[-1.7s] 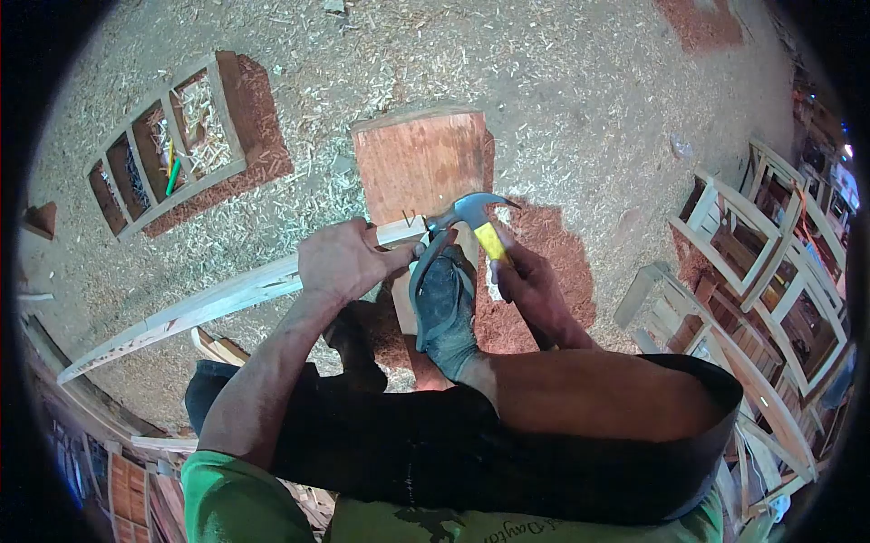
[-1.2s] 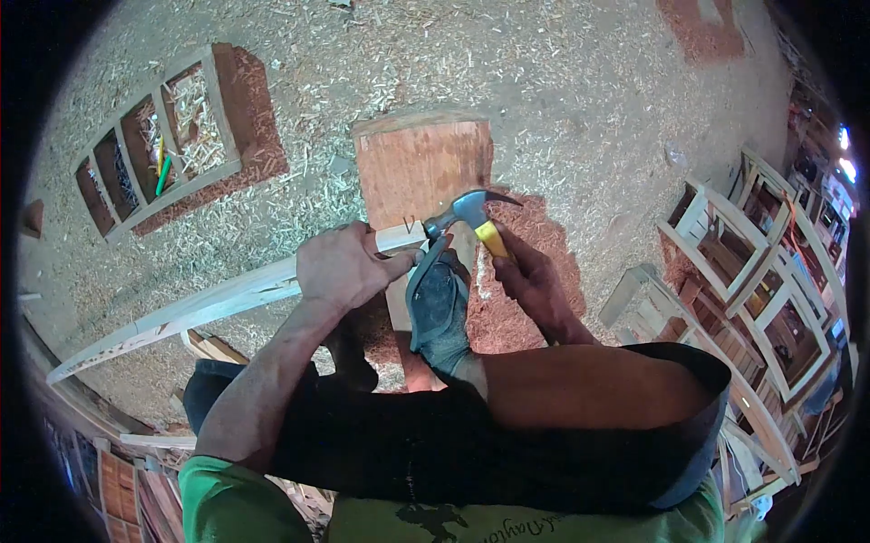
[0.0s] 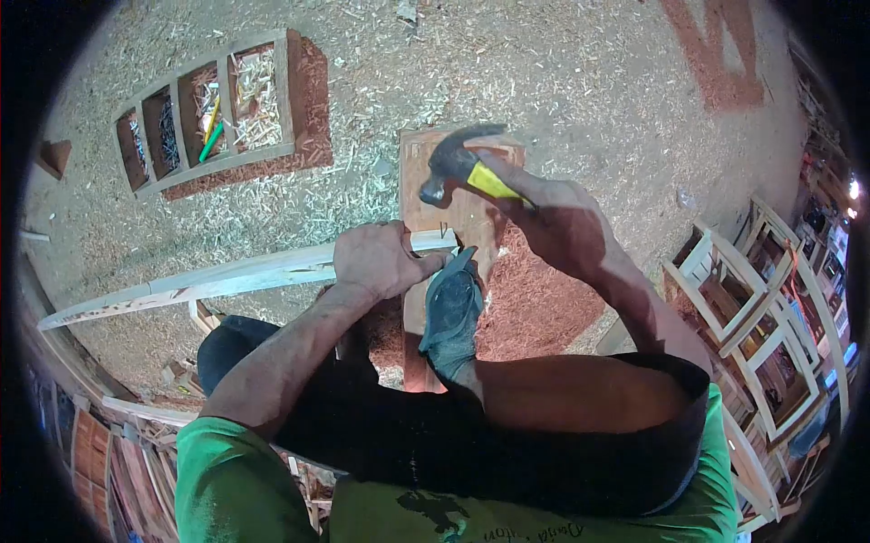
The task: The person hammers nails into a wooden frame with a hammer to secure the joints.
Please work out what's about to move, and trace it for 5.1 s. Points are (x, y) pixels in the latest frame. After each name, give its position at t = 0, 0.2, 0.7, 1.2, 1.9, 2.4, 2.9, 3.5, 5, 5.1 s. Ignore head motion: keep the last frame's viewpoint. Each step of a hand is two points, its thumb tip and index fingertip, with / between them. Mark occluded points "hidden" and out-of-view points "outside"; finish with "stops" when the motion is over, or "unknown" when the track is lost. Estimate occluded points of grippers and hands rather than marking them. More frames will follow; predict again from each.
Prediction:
claw hammer with yellow and black handle: (514, 194) (511, 197) (523, 176) (527, 201) (543, 185) (524, 191) (521, 209) (511, 181) (521, 278) (518, 276)
right hand: (501, 206)/(482, 161) (505, 207)/(480, 163) (526, 176)/(507, 130) (519, 207)/(507, 156) (525, 190)/(515, 140) (520, 207)/(501, 159) (515, 219)/(501, 174) (509, 188)/(499, 150) (511, 291)/(514, 254) (515, 287)/(519, 247)

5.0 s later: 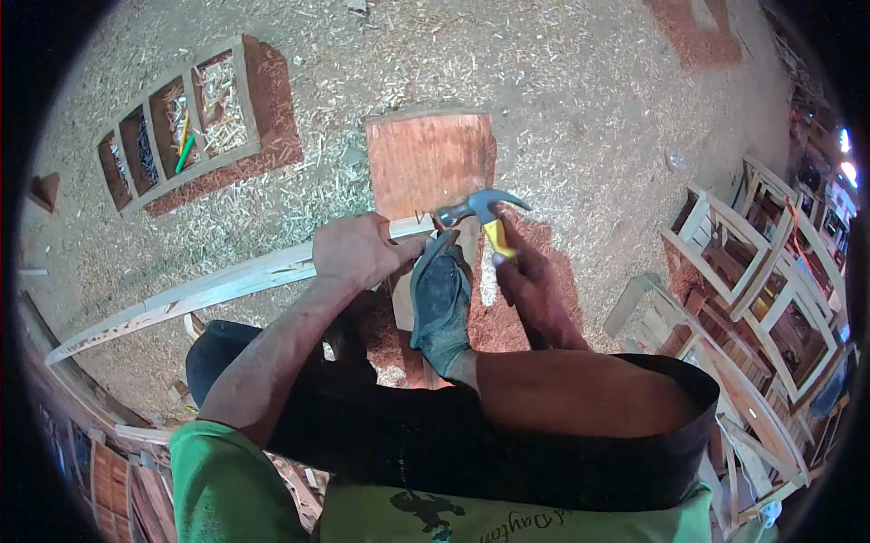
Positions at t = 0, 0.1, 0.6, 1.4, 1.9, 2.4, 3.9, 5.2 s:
claw hammer with yellow and black handle: (504, 250) (500, 248) (479, 133) (507, 252) (489, 273) (492, 268) (523, 419) (484, 340)
left hand: (425, 247)/(378, 247) (425, 246)/(380, 245) (423, 242)/(378, 241) (425, 248)/(379, 249) (420, 250)/(375, 250) (419, 249)/(374, 248) (234, 241)/(229, 237) (138, 106)/(137, 107)
right hand: (494, 264)/(494, 226) (497, 259)/(497, 218) (477, 123)/(462, 87) (508, 258)/(514, 222) (489, 276)/(492, 241) (483, 276)/(487, 240) (514, 430)/(534, 392) (480, 338)/(476, 305)

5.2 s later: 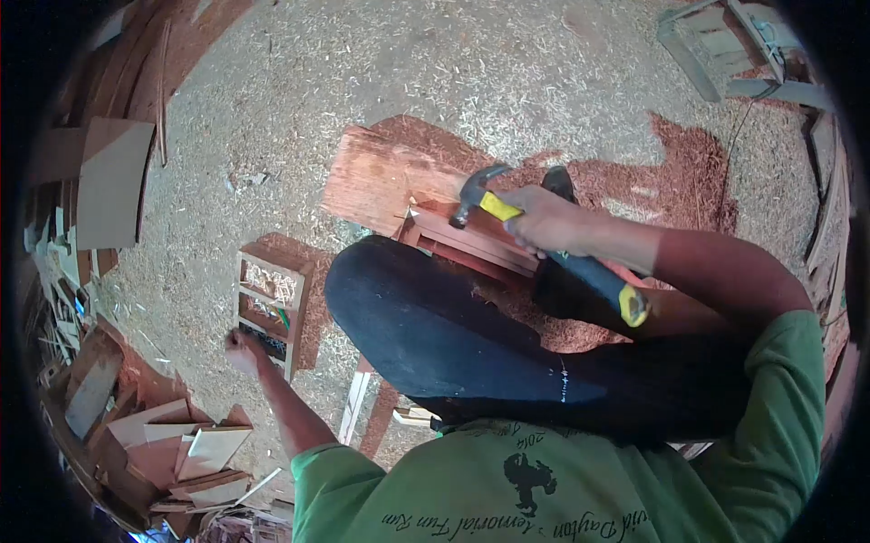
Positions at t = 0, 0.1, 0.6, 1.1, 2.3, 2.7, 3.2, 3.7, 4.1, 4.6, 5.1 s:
claw hammer with yellow and black handle: (527, 225) (521, 221) (512, 235) (515, 208) (515, 159) (530, 156) (508, 190) (342, 159) (362, 176) (432, 157) (536, 110)
left hand: (235, 324)/(238, 326) (236, 288)/(232, 284) (425, 184)/(424, 187) (425, 194)/(422, 202) (424, 199)/(421, 202) (349, 253)/(349, 253) (396, 265)/(379, 283) (415, 252)/(397, 281) (416, 253)/(400, 282) (413, 249)/(397, 280) (416, 236)/(400, 258)
right hand: (512, 228)/(490, 210) (509, 226)/(491, 209) (500, 233)/(498, 197) (509, 213)/(498, 170) (504, 175)/(495, 143) (521, 158)/(516, 130) (501, 200)/(484, 167) (343, 164)/(312, 164) (357, 187)/(341, 194) (432, 170)/(406, 151) (525, 115)/(522, 75)

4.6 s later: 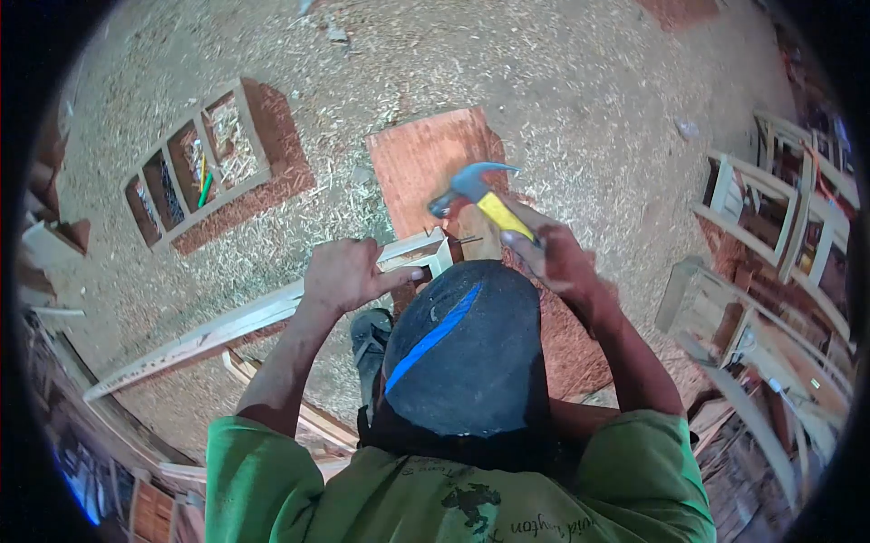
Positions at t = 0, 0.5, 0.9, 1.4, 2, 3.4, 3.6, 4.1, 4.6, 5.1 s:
claw hammer with yellow and black handle: (519, 228) (638, 316) (578, 318) (579, 299) (675, 297) (555, 286) (609, 273) (536, 273) (631, 285) (654, 280)
left hand: (419, 275)/(363, 274) (430, 264)/(384, 257) (447, 265)/(399, 250) (427, 257)/(391, 252) (424, 259)/(383, 259) stops
right hand: (508, 238)/(504, 196) (637, 319)/(650, 280) (580, 319)/(595, 291) (587, 294)/(597, 266) (681, 280)/(687, 268) (556, 289)/(567, 255) (604, 273)/(616, 244) (530, 284)/(554, 231) (634, 284)/(644, 257) (634, 273)/(639, 253)

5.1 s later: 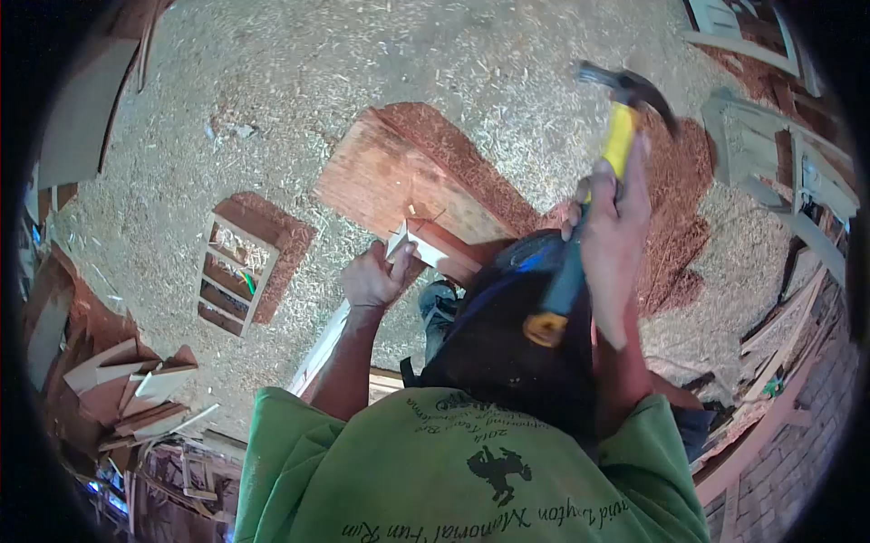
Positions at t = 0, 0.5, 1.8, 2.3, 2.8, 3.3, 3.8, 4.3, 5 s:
claw hammer with yellow and black handle: (604, 176) (496, 259) (648, 271) (501, 268) (390, 188) (367, 201) (352, 206) (278, 112) (387, 198)
left hand: (411, 247)/(383, 261) (409, 249)/(382, 263) (403, 255)/(377, 259) (399, 258)/(380, 273) (405, 268)/(378, 267) (402, 265)/(378, 264) (405, 266)/(383, 268) stops
right hand: (566, 186)/(578, 151) (501, 243)/(520, 197) (640, 260)/(637, 205) (474, 264)/(468, 245) (387, 217)/(374, 171) (357, 206)/(328, 190) (345, 195)/(319, 181) (284, 154)/(274, 113) (386, 193)/(360, 176)

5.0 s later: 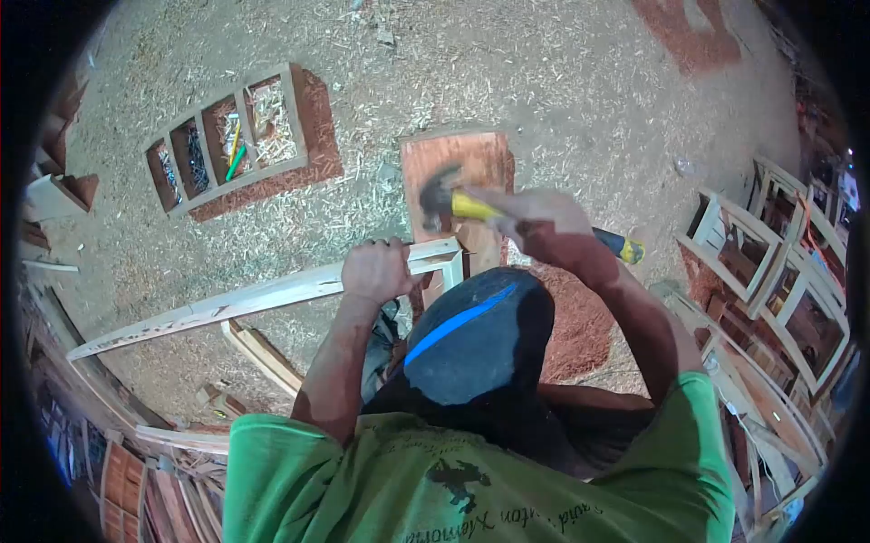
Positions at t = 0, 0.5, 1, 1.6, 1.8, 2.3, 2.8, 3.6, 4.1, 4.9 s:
claw hammer with yellow and black handle: (500, 214) (544, 147) (514, 263) (516, 334) (537, 328) (544, 322) (599, 320) (600, 320) (568, 328) (484, 340)
right hand: (505, 211)/(492, 180) (510, 174)/(507, 136) (509, 264)/(501, 228) (525, 324)/(531, 298) (549, 323)/(557, 293) (558, 316)/(573, 292) (593, 318)/(603, 302) (589, 317)/(583, 310) (568, 317)/(565, 305) (489, 325)/(497, 295)

